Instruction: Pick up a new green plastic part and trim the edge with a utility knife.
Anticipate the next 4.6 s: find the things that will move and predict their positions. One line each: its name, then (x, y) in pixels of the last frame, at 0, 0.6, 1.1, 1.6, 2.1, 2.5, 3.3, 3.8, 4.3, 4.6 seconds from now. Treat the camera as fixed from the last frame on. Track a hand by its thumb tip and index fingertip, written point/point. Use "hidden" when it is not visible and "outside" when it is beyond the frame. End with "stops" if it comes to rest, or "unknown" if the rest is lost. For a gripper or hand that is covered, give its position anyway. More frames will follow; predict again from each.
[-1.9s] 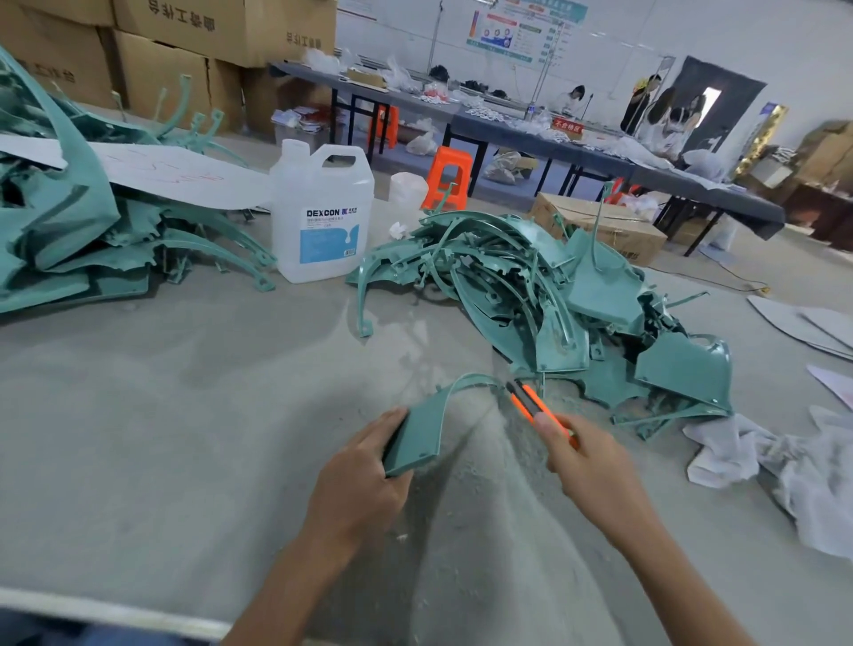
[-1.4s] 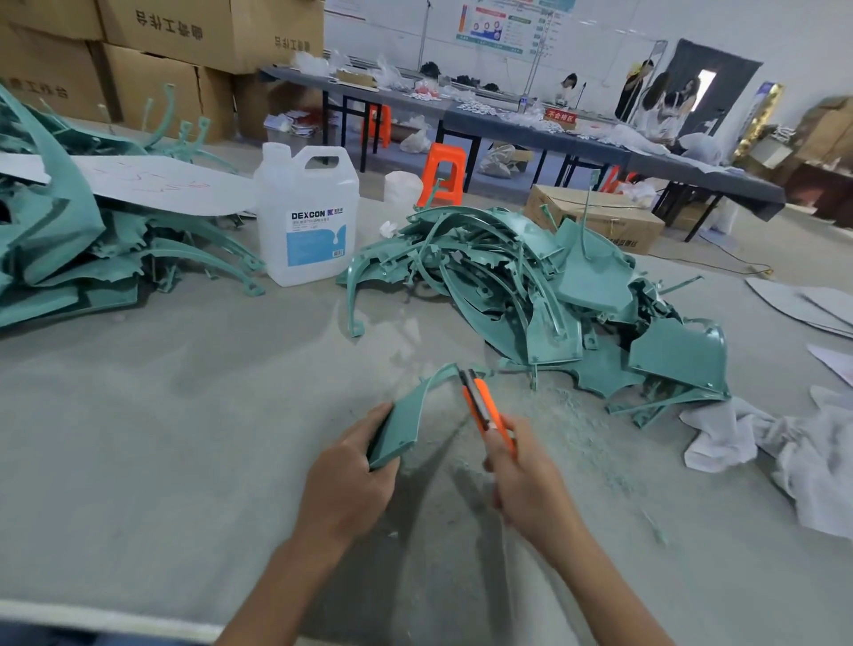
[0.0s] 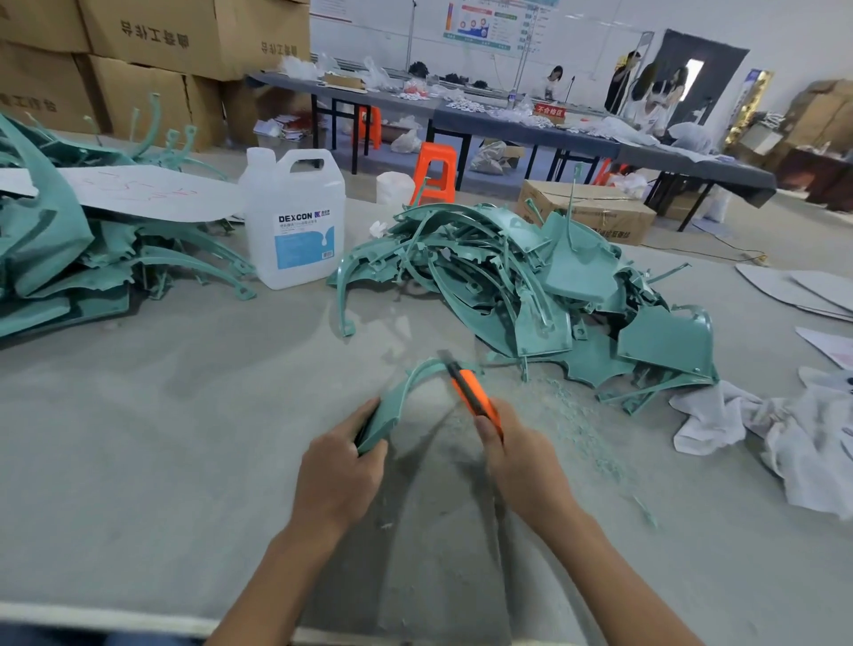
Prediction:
green plastic part: (384, 417) (382, 418) (384, 418) (385, 427) (307, 358) (399, 387) (434, 414) (437, 420) stops
orange utility knife: (475, 396) (486, 408) (490, 403) (533, 419) (536, 426) (534, 435) (481, 470) (569, 408) (495, 474) (528, 466)
left hand: (376, 445)/(383, 396) (373, 446)/(383, 395) (374, 447)/(382, 396) (362, 469)/(366, 434) (266, 347)/(261, 346) (414, 362)/(404, 367) (401, 359)/(394, 392) (402, 365)/(397, 399) (405, 365)/(399, 399) (408, 368)/(402, 402)
right hand: (482, 417)/(481, 411) (495, 428)/(489, 418) (498, 421)/(490, 413) (539, 435)/(533, 426) (541, 447)/(537, 444) (540, 448)/(535, 456) (491, 470)/(496, 494) (572, 400)/(567, 434) (501, 471)/(514, 507) (530, 451)/(522, 484)

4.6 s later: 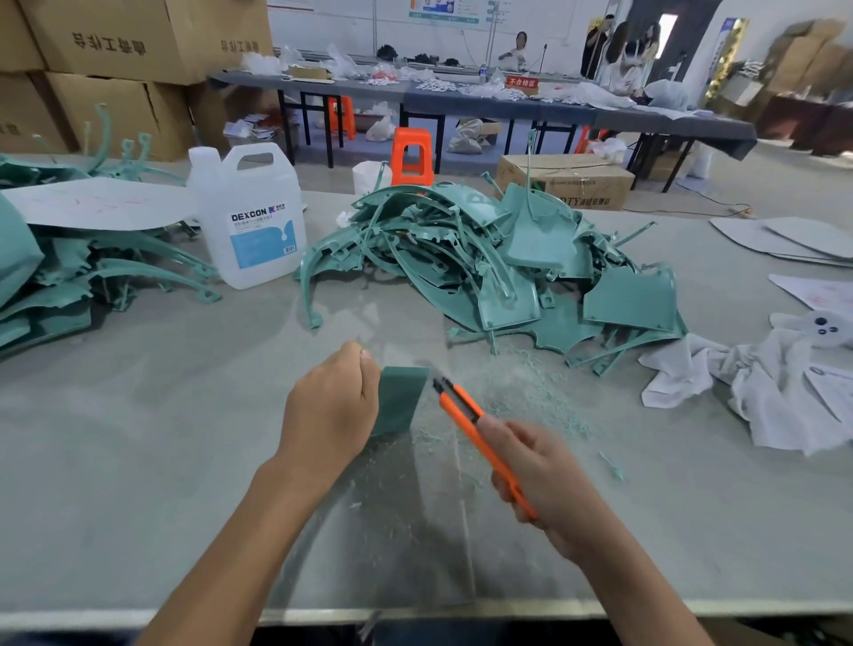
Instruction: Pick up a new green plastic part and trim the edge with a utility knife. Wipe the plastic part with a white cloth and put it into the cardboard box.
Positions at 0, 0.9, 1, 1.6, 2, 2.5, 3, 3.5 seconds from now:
green plastic part: (396, 401) (354, 407) (351, 403) (375, 410) (405, 421) (424, 356) (389, 409) (417, 424)
orange utility knife: (477, 433) (560, 474) stops
white cloth: (749, 382) (718, 364) (717, 367) (657, 372) (465, 361) (338, 408) (387, 321) (392, 320)
left hand: (360, 351)/(355, 385) (301, 479)/(304, 442) (297, 496)/(300, 457) (297, 449)/(310, 437) (386, 465)/(349, 458) (366, 451)/(337, 443) (350, 383)/(389, 448) (338, 408)/(372, 449)
right hand: (482, 418)/(479, 452) (695, 363)/(771, 353) (683, 375)/(757, 370) (627, 381)/(652, 387) (449, 386)/(481, 381) (356, 427)/(369, 416) (385, 339)/(397, 324) (412, 320)/(428, 325)

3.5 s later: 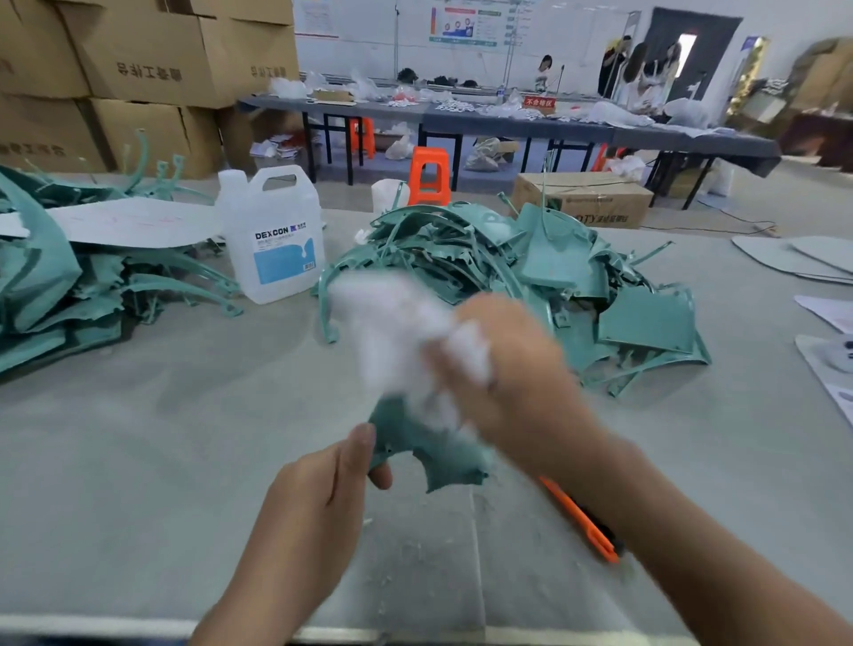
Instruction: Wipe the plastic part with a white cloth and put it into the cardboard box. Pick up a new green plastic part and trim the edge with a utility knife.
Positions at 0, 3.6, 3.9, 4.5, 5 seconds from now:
orange utility knife: (577, 514) hidden (589, 473) stops
white cloth: (407, 340) (748, 427) stops
green plastic part: (580, 346) hidden (555, 352) (326, 409) (318, 401)

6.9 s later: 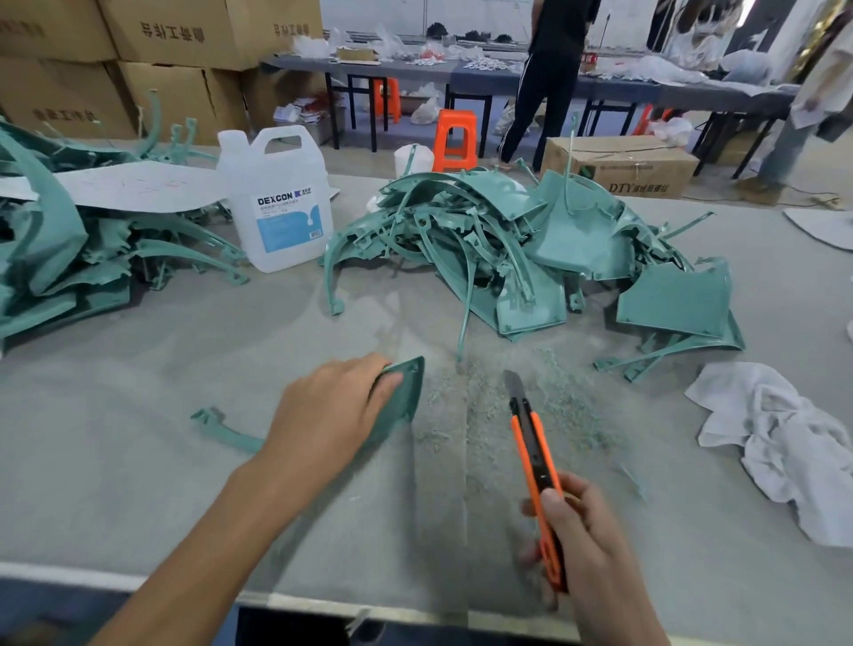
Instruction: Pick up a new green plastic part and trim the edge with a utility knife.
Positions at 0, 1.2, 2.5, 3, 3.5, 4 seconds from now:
orange utility knife: (538, 473) (472, 458) (520, 469) (485, 384) (512, 377) (486, 373)
green plastic part: (389, 400) (410, 407) (389, 396) (403, 392) stops
left hand: (400, 373)/(385, 376) (398, 417)/(387, 401) (361, 426)/(335, 402) (368, 417)/(356, 400) (368, 426)/(357, 403) (368, 429)/(358, 409)
right hand: (546, 500)/(541, 485) (464, 459)/(461, 442) (513, 478)/(509, 453) (490, 416)/(482, 372) (508, 394)/(499, 368) (490, 392)/(475, 354)

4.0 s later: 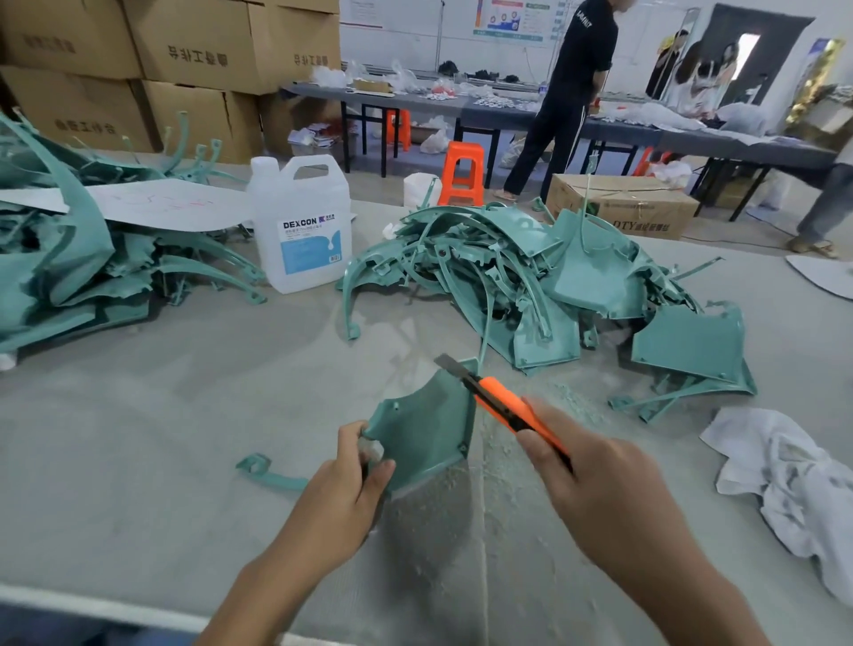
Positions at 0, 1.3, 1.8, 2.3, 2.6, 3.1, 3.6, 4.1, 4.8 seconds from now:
orange utility knife: (517, 412) (582, 464) (588, 470) (589, 471) (579, 474) (475, 485) (457, 480) (470, 472) (465, 473)
green plastic part: (421, 429) (422, 444) (405, 461) (404, 500) (418, 495) (439, 487) stops
left hand: (388, 459)/(377, 438) (380, 431)/(373, 425) (358, 442)/(368, 422) (397, 441)/(416, 412) (409, 530)/(388, 493) (434, 497)/(402, 506) (436, 494)/(397, 523) stops
right hand: (522, 431)/(505, 391) (576, 491)/(569, 494) (582, 499)/(575, 495) (585, 501)/(576, 498) (576, 504)/(569, 496) (478, 510)/(467, 472) (457, 496)/(453, 466) (469, 488)/(466, 463) (463, 491)/(460, 461)

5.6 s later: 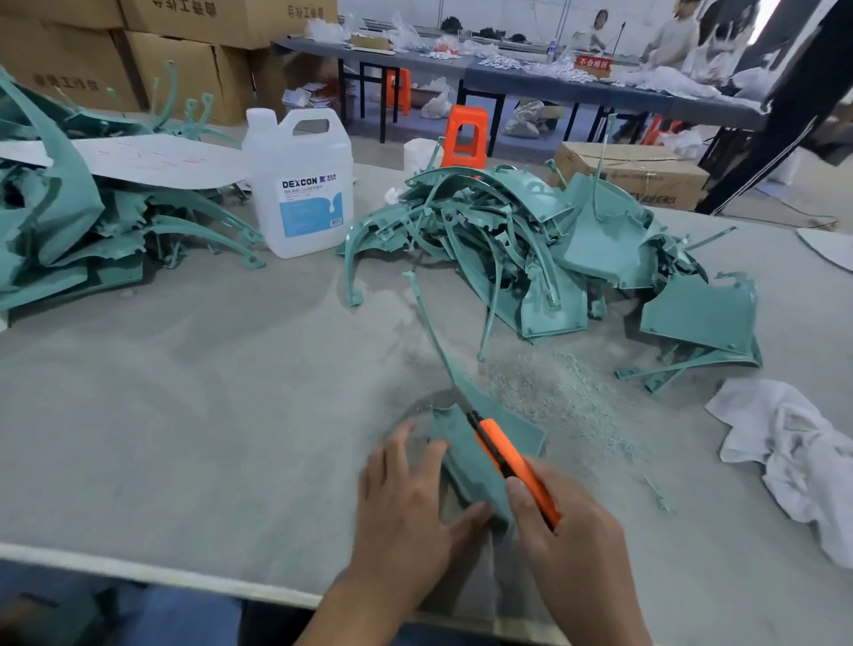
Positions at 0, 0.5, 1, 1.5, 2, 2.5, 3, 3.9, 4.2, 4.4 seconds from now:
orange utility knife: (509, 459) (500, 460) (550, 464) (514, 470) (519, 464) (519, 470) (546, 483) (522, 458) (590, 344) (592, 347)
green plastic part: (477, 453) (480, 449) (482, 456) (451, 472) (453, 473) (452, 472) (435, 478) (444, 487) (446, 484) (445, 480)
left hand: (490, 501)/(448, 448) (491, 501)/(456, 448) (448, 442)/(422, 407) (419, 417)/(413, 404) (419, 416)/(412, 407) (419, 416)/(415, 404) (409, 413)/(410, 391) (439, 423)/(412, 405) stops
right hand: (509, 490)/(508, 459) (500, 484)/(498, 450) (549, 492)/(547, 466) (514, 495)/(510, 472) (517, 489)/(514, 460) (517, 499)/(517, 474) (549, 521)/(543, 492) (526, 494)/(521, 457) (599, 363)/(593, 339) (603, 373)/(594, 343)

